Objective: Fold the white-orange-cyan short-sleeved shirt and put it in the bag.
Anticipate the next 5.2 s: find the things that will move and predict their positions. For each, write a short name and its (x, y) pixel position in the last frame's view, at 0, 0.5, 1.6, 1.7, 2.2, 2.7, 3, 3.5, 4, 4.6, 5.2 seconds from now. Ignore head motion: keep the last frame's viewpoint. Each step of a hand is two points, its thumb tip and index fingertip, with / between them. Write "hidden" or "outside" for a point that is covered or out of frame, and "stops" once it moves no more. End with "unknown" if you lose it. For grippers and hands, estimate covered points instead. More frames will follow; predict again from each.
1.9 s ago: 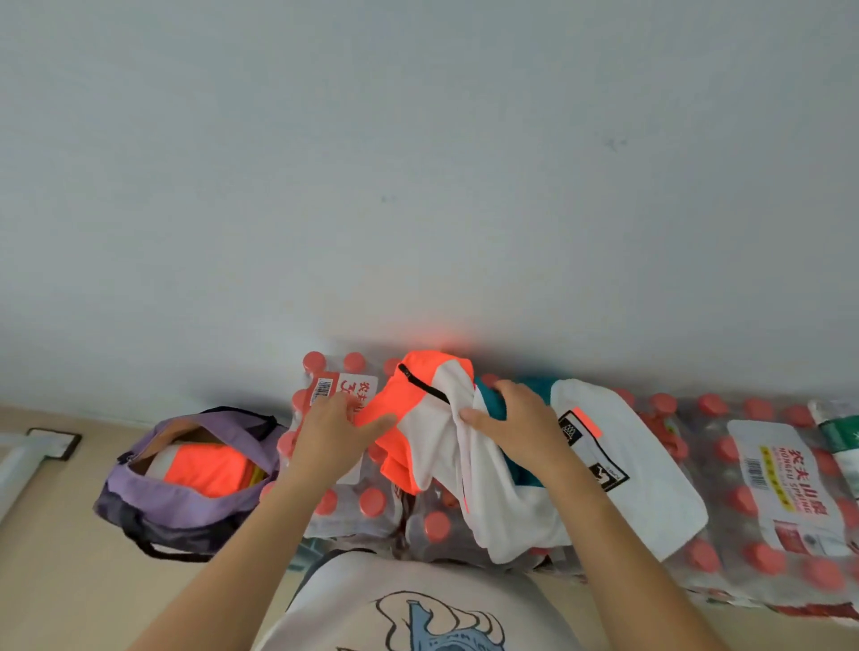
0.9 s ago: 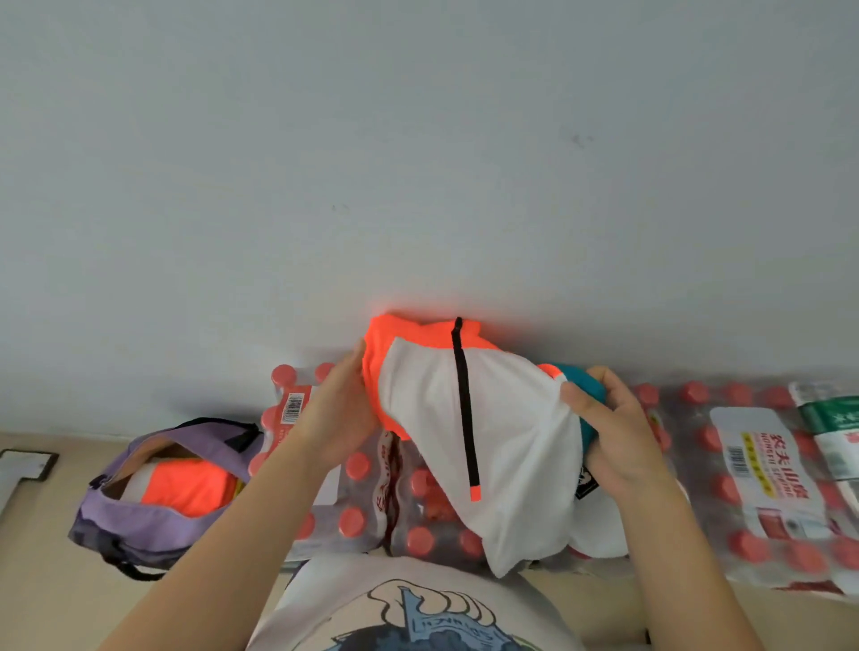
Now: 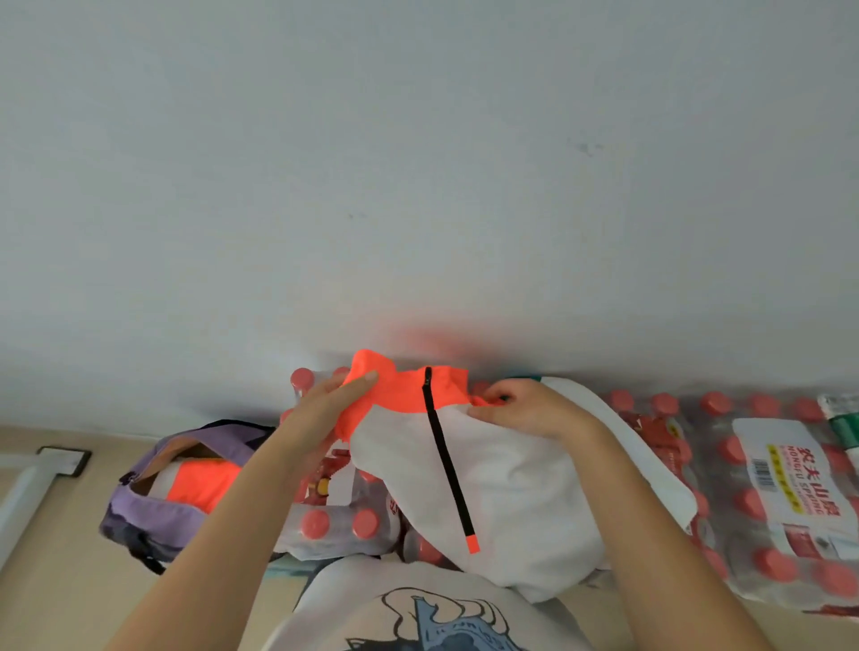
white-orange-cyan short-sleeved shirt: (499, 472) (488, 473) (252, 614) outside outside outside outside outside outside outside (417, 583)
left hand: (381, 373)/(388, 382) (370, 345)/(387, 348) (126, 529)/(133, 538) (25, 595)/(32, 600) unknown
right hand: (466, 408)/(485, 418) (468, 374)/(481, 336) (294, 581)/(325, 586) outside unknown

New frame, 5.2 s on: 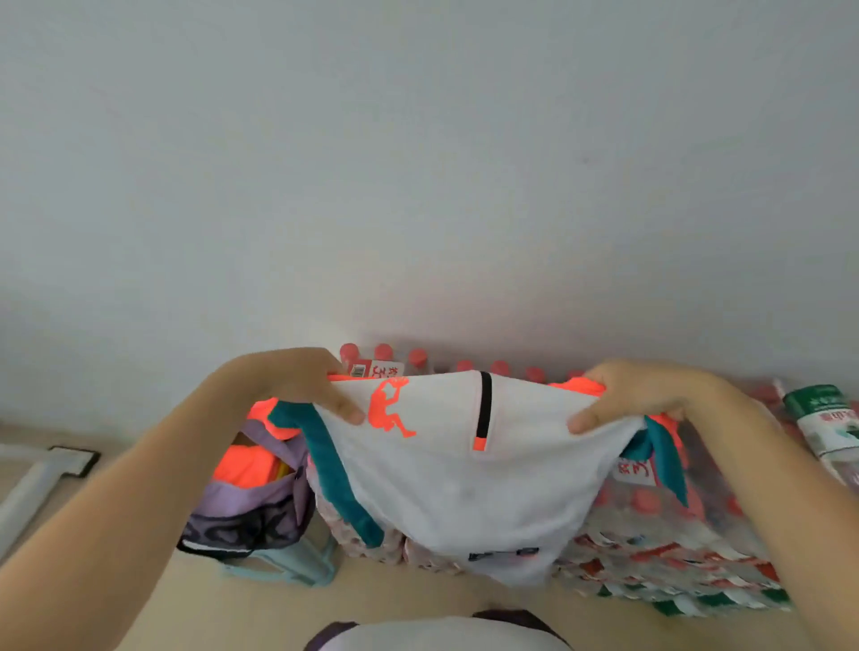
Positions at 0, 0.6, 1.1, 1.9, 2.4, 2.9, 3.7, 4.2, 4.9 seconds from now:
white-orange-cyan short-sleeved shirt: (463, 463) (443, 417) (436, 416) (429, 424) (433, 427) (429, 425) (427, 428) (430, 427) (449, 228)
left hand: (364, 414)/(340, 408) (342, 346)/(335, 320) (397, 408)/(390, 376) (370, 415)/(368, 383) (371, 415)/(379, 400) (361, 412)/(360, 413) (365, 400)/(357, 401) (370, 379)/(344, 378) (354, 140)/(315, 166)
right hand: (569, 431)/(565, 419) (546, 351)/(547, 332) (467, 418)/(484, 387) (481, 434)/(487, 399) (489, 448)/(495, 424) (488, 443)/(488, 440) (502, 429)/(508, 438) (510, 397)/(543, 417) (587, 160)/(622, 192)

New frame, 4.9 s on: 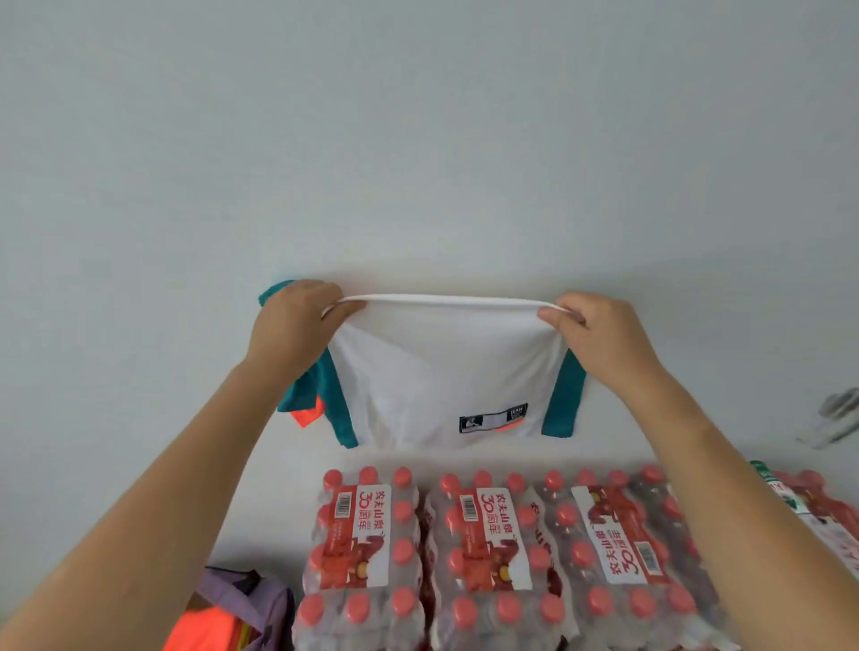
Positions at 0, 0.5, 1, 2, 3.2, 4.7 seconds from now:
white-orange-cyan short-sleeved shirt: (440, 365) (433, 535) (427, 559) (430, 547) (431, 556) (412, 553)
left hand: (355, 299)/(323, 321) (371, 519)/(339, 534) (396, 561)/(382, 518) (362, 466)/(358, 474) (405, 523)/(386, 486) (330, 484)/(319, 491)
right hand: (542, 309)/(571, 332) (502, 496)/(541, 519) (467, 566)/(478, 522) (484, 465)/(494, 470) (468, 538)/(482, 496) (474, 475)/(484, 479)

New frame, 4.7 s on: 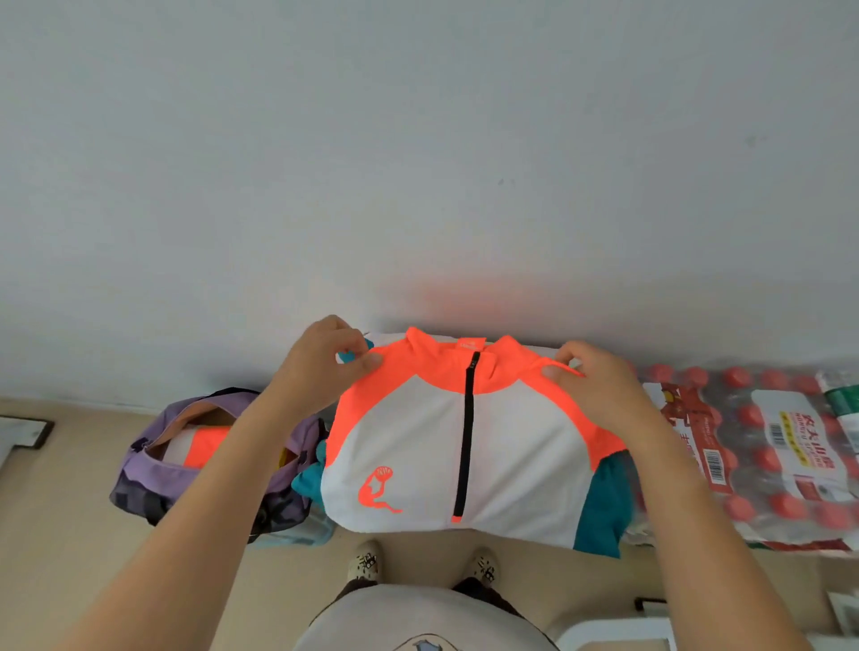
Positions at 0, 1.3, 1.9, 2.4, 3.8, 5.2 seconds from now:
left hand: (372, 357)/(360, 365) (397, 350)/(387, 334) (371, 351)/(354, 340) (381, 328)/(371, 323) (421, 342)/(378, 360) (534, 459)/(522, 414)
right hand: (545, 367)/(559, 375) (482, 386)/(517, 376) (498, 388)/(518, 379) (520, 357)/(531, 348) (539, 379)/(561, 393) (632, 513)/(637, 529)

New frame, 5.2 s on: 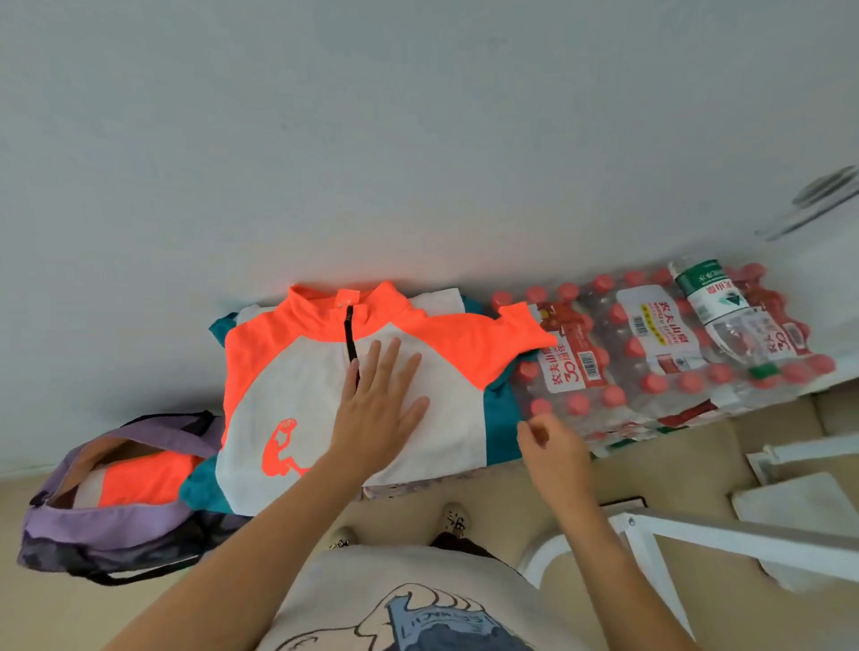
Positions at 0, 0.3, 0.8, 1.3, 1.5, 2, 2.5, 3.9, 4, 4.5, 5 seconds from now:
white-orange-cyan short-sleeved shirt: (360, 396) (363, 397) (373, 395) (374, 390) (376, 388) (374, 389) (375, 390) (378, 395) (379, 396) (377, 390) (379, 389)
left hand: (420, 398)/(409, 360) (423, 403)/(414, 363) (430, 401)/(418, 360) (440, 370)/(423, 330) (439, 370)/(421, 329) (452, 369)/(428, 332) (409, 350)/(420, 361) (390, 339)/(378, 329) (422, 328)/(405, 310) (406, 312)/(392, 344) (411, 329)/(402, 336)
right hand: (518, 423)/(523, 436) (507, 455)/(513, 445) (538, 467)/(547, 470) (515, 342)/(535, 348) (545, 317)/(564, 326) (543, 360)/(560, 367) (460, 350)/(455, 345) (439, 297)/(440, 305) (435, 303)/(435, 311) (435, 327)/(431, 313) (434, 287)/(437, 294)

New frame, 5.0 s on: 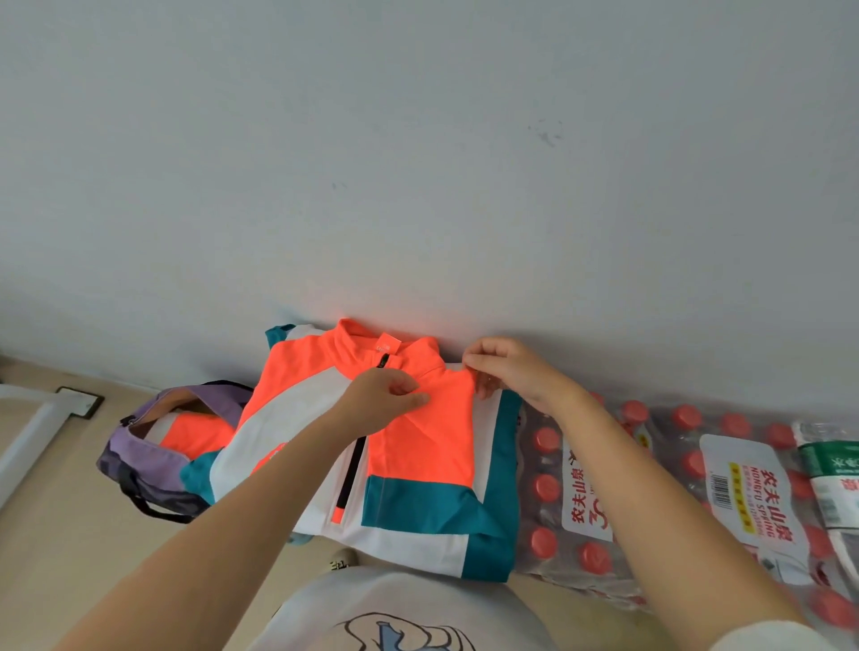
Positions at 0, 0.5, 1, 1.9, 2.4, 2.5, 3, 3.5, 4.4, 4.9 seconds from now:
white-orange-cyan short-sleeved shirt: (372, 447) (371, 445) (367, 443) (351, 439) (366, 441) (366, 436) (347, 434) (333, 429) (320, 436) (320, 438)
left hand: (428, 396)/(417, 400) (409, 394)/(400, 386) (390, 399)/(370, 408) (396, 440)/(378, 447) (261, 423)/(253, 412) (253, 425)/(247, 424) (257, 418)/(273, 449) (215, 423)/(242, 431) (190, 407)/(201, 408) (255, 379)/(271, 367)
right hand: (465, 361)/(463, 369) (475, 372)/(483, 381) (464, 425)/(484, 442) (437, 467)/(471, 444) (360, 438)/(399, 387) (313, 422)/(348, 371) (252, 411)/(302, 370) (254, 407)/(300, 370) (259, 406)/(297, 370) (320, 408)/(341, 406)

